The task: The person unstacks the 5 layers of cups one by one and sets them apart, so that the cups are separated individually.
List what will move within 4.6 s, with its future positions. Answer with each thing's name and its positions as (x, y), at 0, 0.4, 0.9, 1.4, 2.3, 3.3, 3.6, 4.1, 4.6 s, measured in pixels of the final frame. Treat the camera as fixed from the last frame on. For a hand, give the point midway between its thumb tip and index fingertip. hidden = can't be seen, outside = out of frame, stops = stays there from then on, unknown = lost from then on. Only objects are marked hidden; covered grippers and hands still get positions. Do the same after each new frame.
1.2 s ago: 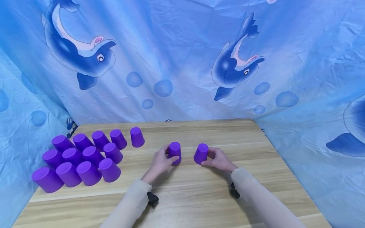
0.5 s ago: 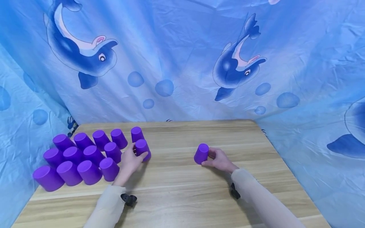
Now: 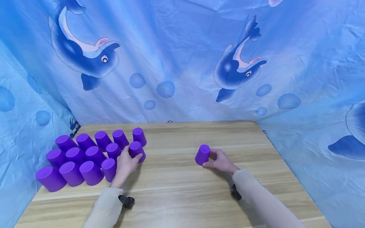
purple plastic cup: (202, 155) (203, 155) (203, 155) (202, 155) (167, 163) (143, 171) stops
right hand: (201, 160) (200, 160) (200, 160) (200, 160) (164, 167) (139, 175) stops

